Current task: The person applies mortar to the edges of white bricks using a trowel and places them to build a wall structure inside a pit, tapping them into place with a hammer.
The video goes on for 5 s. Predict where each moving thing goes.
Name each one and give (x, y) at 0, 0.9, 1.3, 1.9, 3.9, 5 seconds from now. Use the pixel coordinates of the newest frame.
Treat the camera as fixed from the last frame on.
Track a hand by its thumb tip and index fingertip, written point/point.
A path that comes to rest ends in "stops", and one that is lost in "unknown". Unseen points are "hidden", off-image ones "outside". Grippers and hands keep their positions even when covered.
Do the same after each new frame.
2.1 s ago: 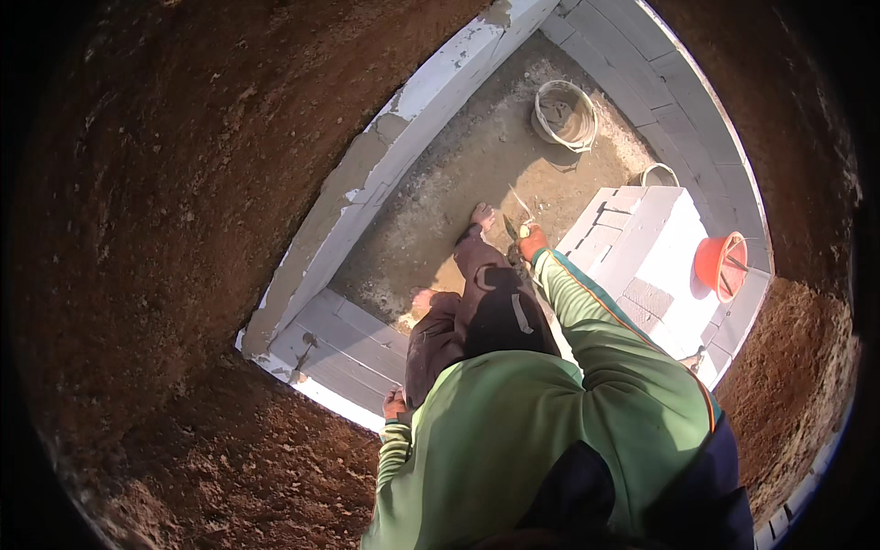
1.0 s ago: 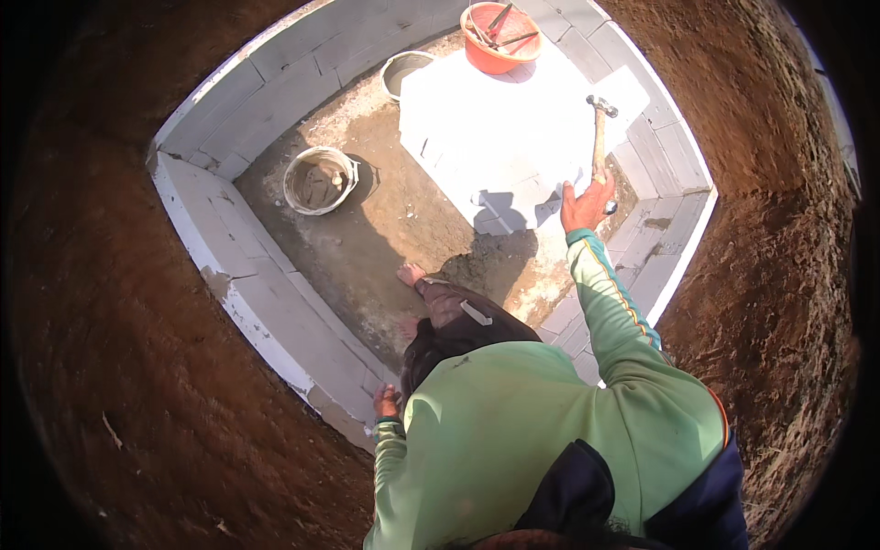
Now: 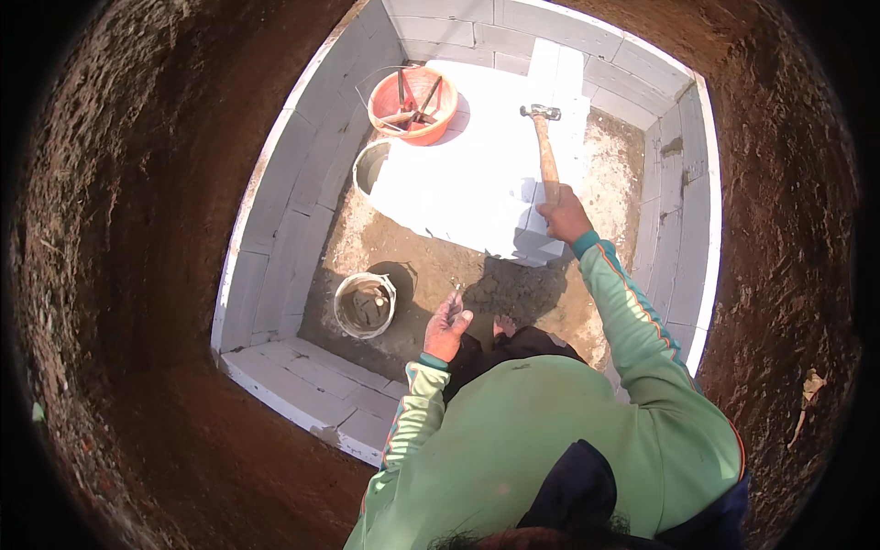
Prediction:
wooden-handled hammer: (547, 162) (430, 193) (429, 190) (426, 206) (416, 196) outside
white brick: (573, 148) (573, 148) (576, 139) (542, 372) (574, 531) (574, 531)
left hand: (469, 312)/(456, 292) (425, 242)/(420, 216) (418, 240)/(418, 205) (507, 339)/(498, 354) (406, 211)/(403, 209) (596, 505)/(611, 487)
right hand: (546, 217)/(546, 200) (574, 153)/(619, 159) (575, 163)/(606, 169) (512, 399)/(542, 417) (470, 435)/(472, 441) (483, 529)/(482, 537)

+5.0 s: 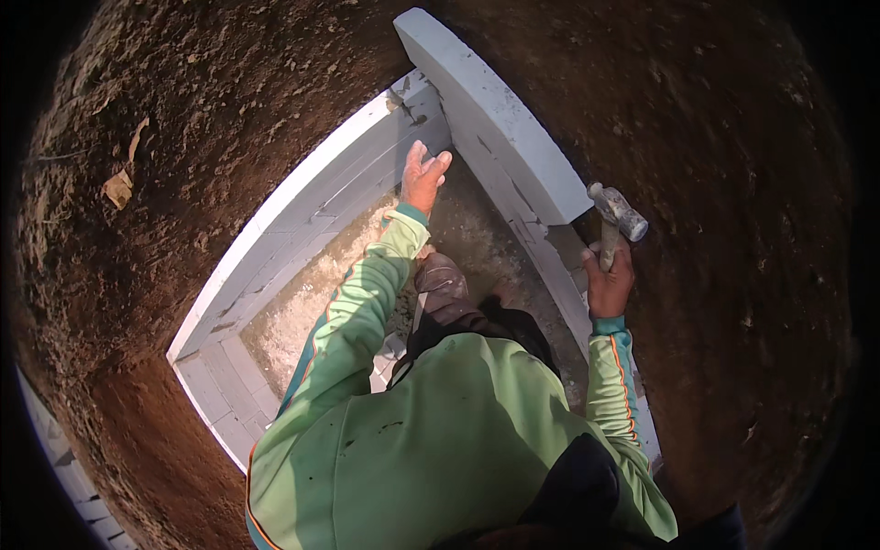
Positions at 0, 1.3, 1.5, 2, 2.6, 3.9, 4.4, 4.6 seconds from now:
wooden-handled hammer: (609, 243) (535, 181) (545, 181) (558, 324) (553, 286) (566, 296) (553, 296) (569, 291)
white brick: (492, 121) (484, 114) (492, 128) (490, 133) (509, 148) (505, 142) (498, 132) (498, 128)
left hand: (440, 156)/(416, 144) (417, 31)/(409, 36) (454, 63)/(441, 65) (517, 119)/(503, 127) (518, 117)/(510, 121) (453, 58)/(444, 50) (462, 55)/(421, 51) (463, 59)/(416, 54)
right hand: (583, 253)/(595, 236) (558, 221)/(568, 207) (558, 219)/(573, 206) (550, 344)/(561, 349) (551, 296)/(559, 286) (597, 297)/(589, 291) (584, 276)/(575, 270) (598, 294)/(591, 289)

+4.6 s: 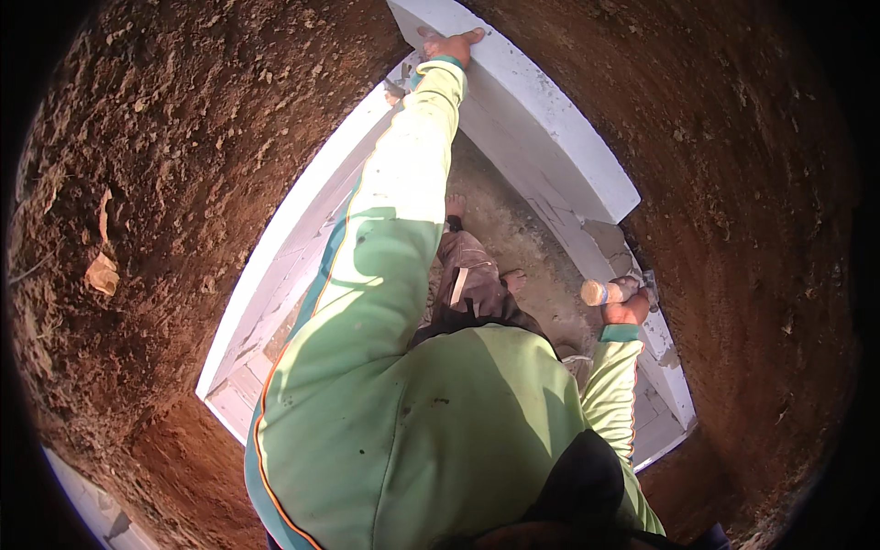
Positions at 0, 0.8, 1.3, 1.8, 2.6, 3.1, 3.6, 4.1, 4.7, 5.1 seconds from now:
wooden-handled hammer: (619, 290) (577, 383) (506, 402) (526, 345) (572, 281) (560, 268) (524, 341) (532, 349) (540, 356) (529, 361)
left hand: (479, 36)/(419, 33) (430, 159)/(417, 118) (560, 190)/(622, 173) (566, 169)/(615, 159) (564, 168)/(616, 157) (566, 169)/(616, 158) (537, 214)/(566, 210) (341, 206)/(331, 206) (435, 255)/(433, 248) (420, 271)/(416, 268)
right hand: (639, 280)/(633, 278) (586, 362)/(579, 362) (492, 398)/(492, 396) (529, 341)/(535, 337) (579, 271)/(580, 267) (571, 259)/(573, 255) (521, 335)/(523, 332) (501, 381)/(499, 381) (528, 374)/(533, 368) (497, 398)/(497, 398)

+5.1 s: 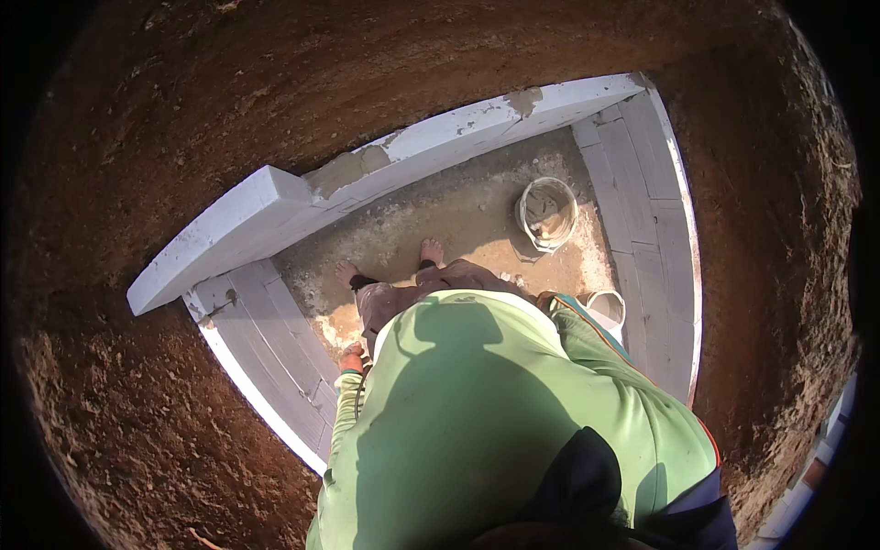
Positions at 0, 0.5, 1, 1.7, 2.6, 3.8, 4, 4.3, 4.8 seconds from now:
wooden-handled hammer: (495, 261) (502, 272) (508, 276) (473, 234) (365, 220) hidden hidden (445, 367) (467, 363)
left hand: (362, 341)/(362, 342) (328, 301)/(329, 302) (354, 332)/(358, 331) (207, 253)/(199, 291) (173, 248)/(173, 277) (309, 295)/(311, 290) (334, 278)/(331, 279) (328, 292)/(332, 289) (312, 276)/(320, 270)
right hand: (530, 303)/(532, 302) (505, 292)/(506, 289) (512, 295)/(518, 289) (496, 253)/(488, 235) (384, 225)/(379, 220) (475, 375)/(480, 377) (457, 382)/(462, 380) (432, 381)/(431, 381) (451, 377)/(455, 384)

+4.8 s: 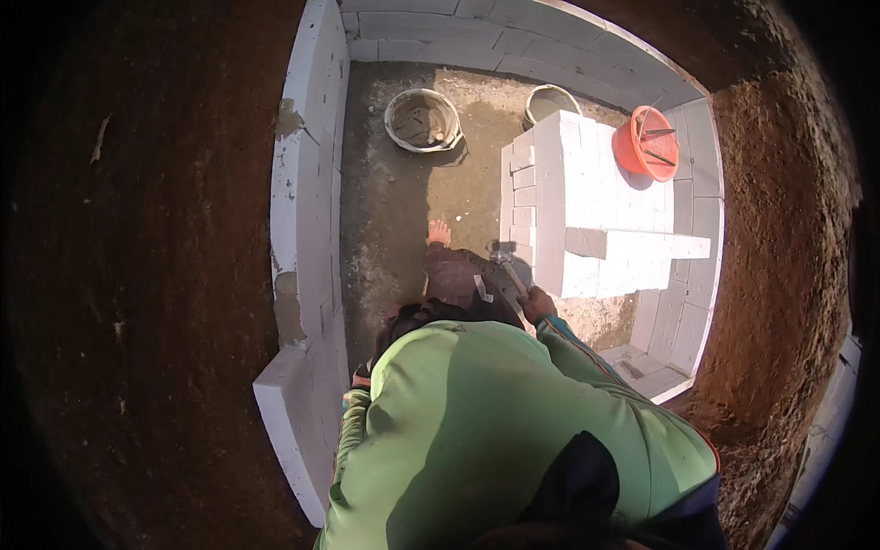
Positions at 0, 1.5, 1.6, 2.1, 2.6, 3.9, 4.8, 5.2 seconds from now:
wooden-handled hammer: (516, 280) (583, 191) stops
white brick: (633, 250) (633, 250) (633, 250) (632, 248) (635, 258) (618, 279) (418, 231) (383, 212)
left hand: (378, 367)/(376, 357) (369, 307)/(371, 303) (382, 295)/(381, 291) (379, 310)/(372, 311) (386, 326)/(385, 321) (393, 266)/(384, 258) (380, 166)/(349, 163) (373, 190)/(340, 164)
right hand: (523, 300)/(533, 297) (547, 313)/(543, 317) (582, 320)/(577, 322) (666, 225)/(661, 252) (649, 239)/(642, 255) (631, 277)/(635, 287) (462, 261)/(458, 246) (411, 221)/(399, 225)

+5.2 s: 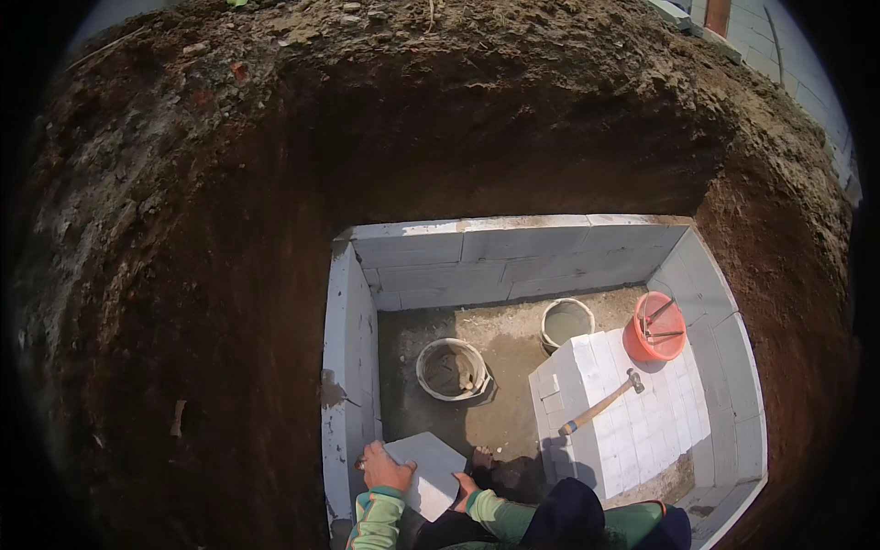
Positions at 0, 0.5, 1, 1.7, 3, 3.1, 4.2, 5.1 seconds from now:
white brick: (424, 472) (410, 430) (400, 421) (398, 416) stops
metal mortar trowel: (462, 374) (462, 374) (463, 382) (436, 375) (359, 252) (361, 257) (450, 390) (386, 331)
left hand: (413, 465)/(380, 444) (421, 450)/(400, 426) (415, 429)/(381, 419) (415, 431)/(384, 418) (421, 430)/(388, 419) (421, 429)/(389, 419) (412, 429)/(382, 413) (421, 429)/(387, 412)
right hand: (451, 472)/(440, 476) (462, 413)/(472, 406) (475, 402)/(479, 400) (455, 391)/(454, 393) (376, 265)/(381, 259) (377, 270)/(382, 264) (458, 409)/(459, 407) (411, 346)/(406, 337)

